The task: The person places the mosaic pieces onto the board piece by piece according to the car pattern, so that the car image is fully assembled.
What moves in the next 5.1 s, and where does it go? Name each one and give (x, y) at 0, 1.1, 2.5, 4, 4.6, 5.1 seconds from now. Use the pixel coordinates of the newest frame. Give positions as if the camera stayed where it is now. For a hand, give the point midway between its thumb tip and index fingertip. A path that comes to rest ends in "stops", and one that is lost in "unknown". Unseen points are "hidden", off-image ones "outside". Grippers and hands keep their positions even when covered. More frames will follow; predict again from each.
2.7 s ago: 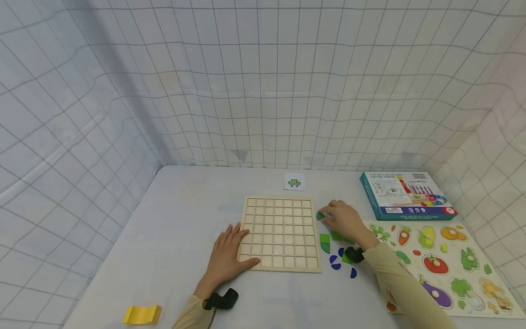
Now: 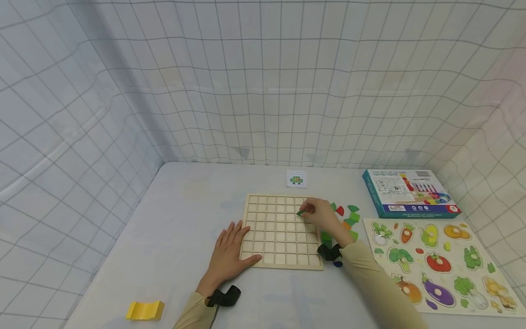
dark green quarter-circle tile: (300, 212) (270, 217) stops
right hand: (294, 213) (263, 215) (270, 216) (318, 235) stops

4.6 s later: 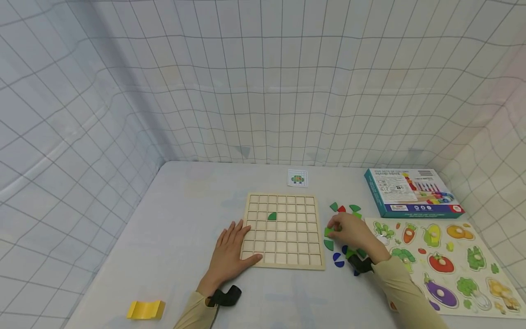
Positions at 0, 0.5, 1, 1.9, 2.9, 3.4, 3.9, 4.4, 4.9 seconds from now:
light green square tile: (328, 232) (329, 234) (325, 232) (287, 218) (281, 216) stops
right hand: (320, 232) (320, 234) (316, 232) (281, 217) (275, 215) (277, 216) (278, 217) (296, 212) (326, 208)

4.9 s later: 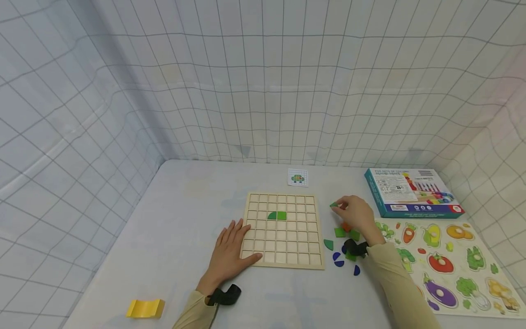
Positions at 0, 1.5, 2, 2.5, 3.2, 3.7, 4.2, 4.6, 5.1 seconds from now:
dark green quarter-circle tile: (334, 205) (325, 206) (324, 206) (307, 208) (290, 216) stops
right hand: (326, 207) (317, 208) (316, 208) (299, 209) (283, 215) (284, 215) (285, 217) (293, 216) (330, 218)

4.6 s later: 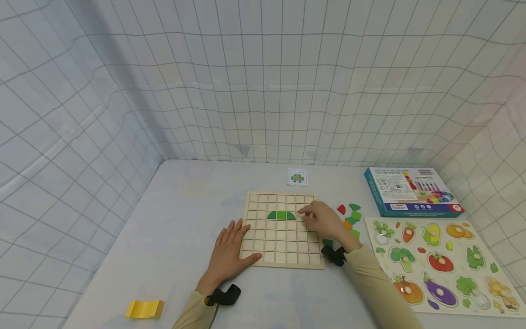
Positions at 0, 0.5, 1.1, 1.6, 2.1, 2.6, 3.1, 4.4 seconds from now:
dark green quarter-circle tile: (328, 243) (328, 243) (328, 243) (328, 241) (327, 241) (311, 236) (279, 229) (260, 225)
right hand: (293, 215) (330, 218) (321, 245) (320, 243) (319, 242) (302, 236) (273, 231) (254, 222)

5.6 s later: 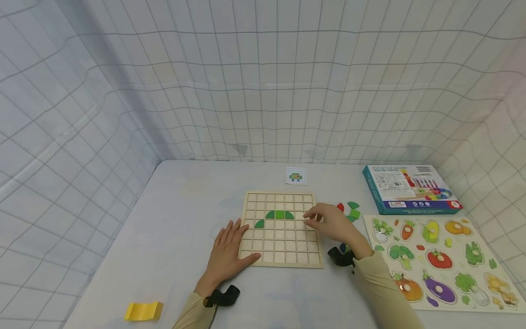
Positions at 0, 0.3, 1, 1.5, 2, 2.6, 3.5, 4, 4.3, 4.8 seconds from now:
light green square tile: hidden hidden (337, 232) (335, 233) (327, 224) (287, 224) (268, 223) stops
right hand: (296, 221) (316, 226) (327, 233) (324, 233) (312, 228) (279, 224) (261, 222) stops

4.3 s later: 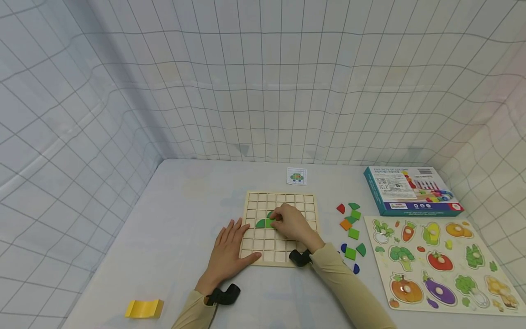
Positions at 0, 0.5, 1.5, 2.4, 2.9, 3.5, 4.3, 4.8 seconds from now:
orange square tile: (346, 224) (346, 224) hidden (343, 224) (341, 225) (335, 226) (294, 221) (280, 221)
right hand: (262, 222) (264, 224) (330, 225) (337, 227) (334, 227) (326, 225) (287, 222) (272, 222)

